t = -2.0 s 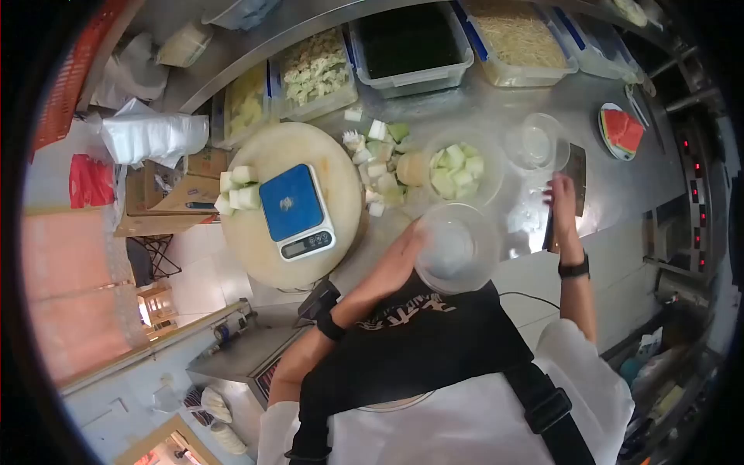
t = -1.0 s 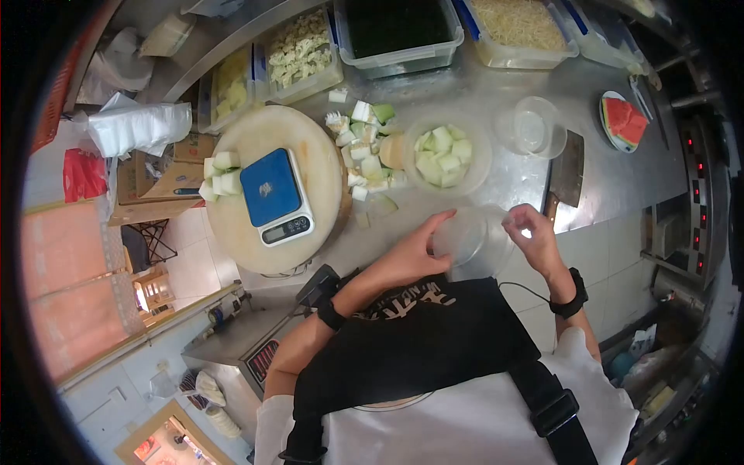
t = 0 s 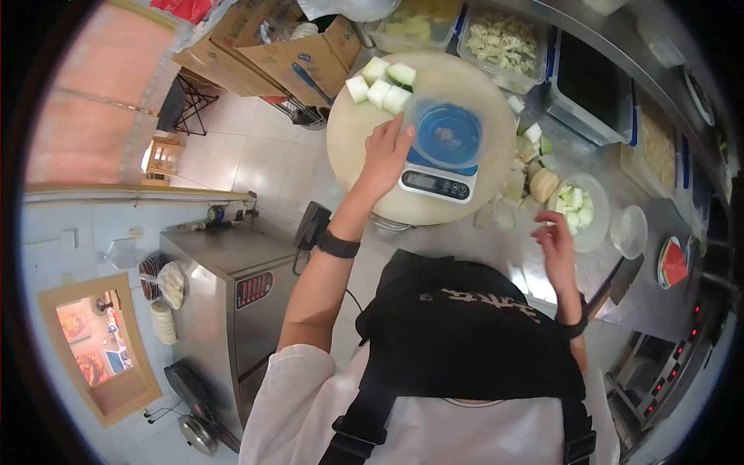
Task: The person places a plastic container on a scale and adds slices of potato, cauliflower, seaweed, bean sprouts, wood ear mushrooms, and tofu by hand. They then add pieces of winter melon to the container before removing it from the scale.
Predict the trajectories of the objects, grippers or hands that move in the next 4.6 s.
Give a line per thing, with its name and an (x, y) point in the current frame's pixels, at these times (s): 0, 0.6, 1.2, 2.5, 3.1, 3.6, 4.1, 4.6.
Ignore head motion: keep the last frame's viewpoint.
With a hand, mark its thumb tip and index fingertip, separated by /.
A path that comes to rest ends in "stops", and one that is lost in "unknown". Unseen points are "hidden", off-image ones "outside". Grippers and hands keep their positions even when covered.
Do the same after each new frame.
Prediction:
handful of potato slices: hidden hidden hidden hidden (430, 23) (445, 30) (446, 136) (446, 136)
left hand: (409, 132)/(400, 117) (305, 199)/(298, 197) (309, 190)/(300, 191) stops
right hand: (541, 231)/(540, 215) (459, 214)/(449, 185) (474, 29)/(463, 20) (412, 46)/(400, 43) (424, 17)/(427, 12) (425, 13)/(422, 14) (471, 84)/(463, 74) (468, 116)/(454, 95)

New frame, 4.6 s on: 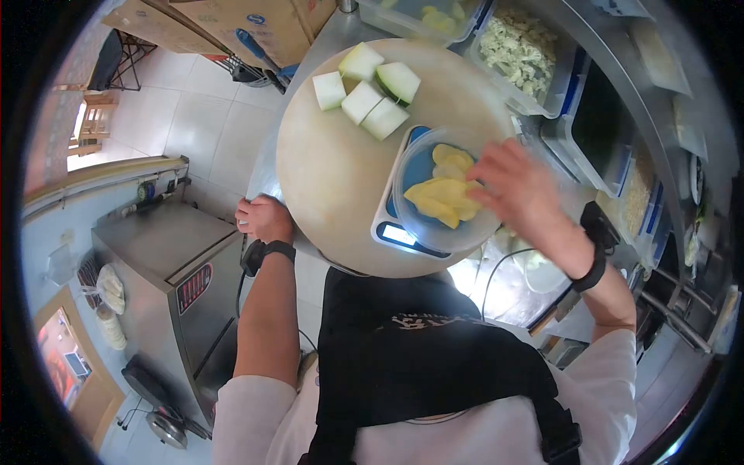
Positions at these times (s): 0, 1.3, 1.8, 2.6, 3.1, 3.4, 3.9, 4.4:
few potato slices: hidden hidden (487, 200) (430, 19) hidden hidden hidden hidden
single potato slice: hidden hidden hidden hidden (436, 18) (466, 13) (445, 170) (445, 170)
right hand: (486, 185)/(480, 157) (469, 184)/(466, 172) (504, 189)/(489, 171) (437, 13)/(433, 7) (450, 10)/(453, 11) (468, 11)/(471, 15) (524, 84)/(523, 76) (499, 86)/(501, 69)

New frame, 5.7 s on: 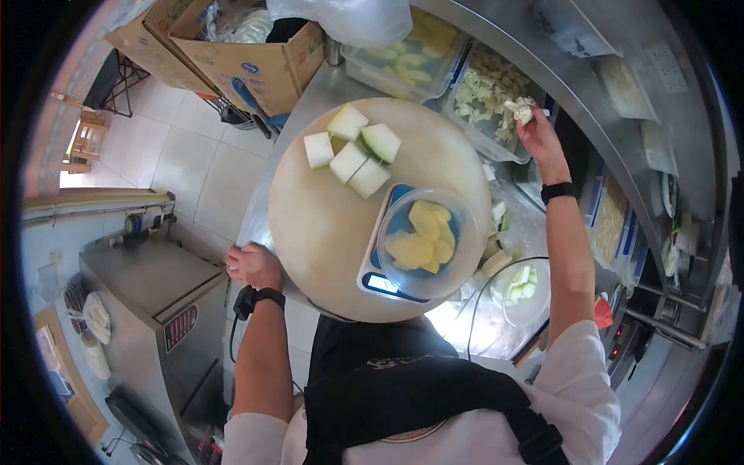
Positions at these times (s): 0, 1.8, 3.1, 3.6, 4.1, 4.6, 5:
cauliflower florets: (520, 110) hidden (413, 241) stops
bunch of seaweed strips: hidden hidden (554, 167) (605, 181) (567, 258) (442, 252) (442, 252)
left hand: (245, 248)/(235, 248) (309, 277)/(311, 271) (272, 275)/(253, 274) (278, 279)/(256, 278) (276, 277)/(253, 278) (277, 275)/(255, 274) (274, 271)/(258, 267)
right hand: (531, 106)/(526, 99) (617, 169)/(604, 155) (552, 163)/(550, 156) (632, 185)/(623, 184) (635, 272)/(619, 265) (514, 267)/(499, 257) (605, 226)/(607, 220)

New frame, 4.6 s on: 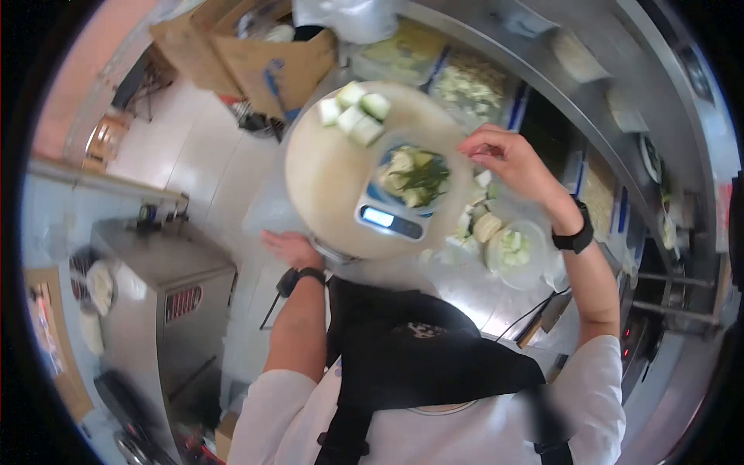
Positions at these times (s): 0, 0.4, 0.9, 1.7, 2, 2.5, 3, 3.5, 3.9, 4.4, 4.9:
handful of bean sprouts: hidden hidden hidden (616, 207) (608, 208) (588, 153) (408, 170) (404, 173) (412, 168) stops
left hand: (284, 229)/(264, 229) (281, 235)/(266, 231) (286, 286)/(276, 277) (284, 274)/(275, 271) (279, 241)/(282, 240) (281, 232)/(279, 244) stops
right hand: (477, 159)/(463, 151) (591, 196)/(593, 191) (589, 203)/(592, 191) (623, 202)/(622, 199) (616, 208)/(614, 206) (603, 155)/(591, 140) (415, 177)/(408, 148) (422, 180)/(396, 150) (393, 135)/(385, 127) (384, 137)/(379, 129) (462, 185)/(467, 171)

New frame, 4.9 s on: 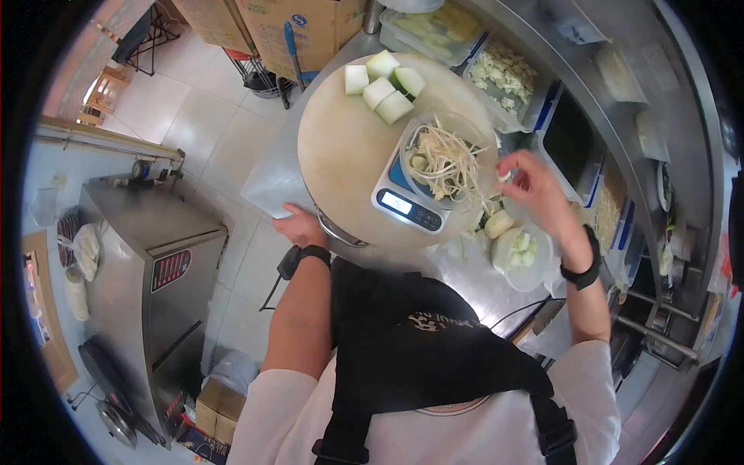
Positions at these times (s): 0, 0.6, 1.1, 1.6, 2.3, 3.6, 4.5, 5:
left hand: (285, 204)/(281, 218) (285, 203)/(280, 218) (286, 202)/(283, 215) (287, 203)/(286, 217) (297, 196)/(298, 199) (284, 203)/(280, 214) (297, 190)/(289, 201) (299, 187)/(289, 196)
right hand: (498, 187)/(505, 173) (471, 159)/(470, 149) (494, 210)/(494, 201) (480, 204)/(486, 201) (561, 149)/(560, 144) (503, 165)/(490, 143) (659, 139)/(658, 138) (658, 116)/(661, 114)

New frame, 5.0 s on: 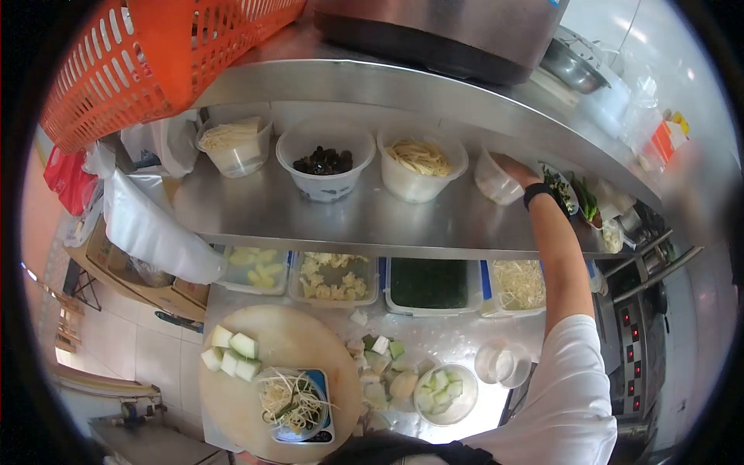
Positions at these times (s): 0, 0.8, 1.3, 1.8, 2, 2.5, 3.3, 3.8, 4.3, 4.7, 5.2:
tofu pieces: hidden (507, 150) (300, 377) (281, 424) (281, 424) (281, 424) (281, 424) hidden hidden hidden hidden
bunch of yellow tofu skin strips: (418, 158) (418, 158) (418, 158) (418, 158) (418, 158) (418, 158) (418, 158) (418, 158) (408, 152) (426, 139) (434, 136)
left hand: (238, 428)/(238, 433) (240, 437)/(238, 439) (237, 440)/(240, 448) (236, 440)/(241, 429) (239, 436)/(240, 429) (241, 434)/(238, 431) (229, 448)/(232, 450) (313, 457)/(323, 449) (276, 414)/(267, 407) (274, 428)/(271, 416) (230, 440)/(229, 433)
right hand: (491, 151)/(496, 141) (512, 138)/(501, 138) (280, 414)/(273, 405) (500, 153)/(493, 151) (502, 177)/(501, 169) (500, 160)/(502, 151) (299, 384)/(286, 375) (408, 156)/(404, 146) (415, 160)/(418, 155) (442, 116)/(442, 119) (462, 95)/(462, 86)

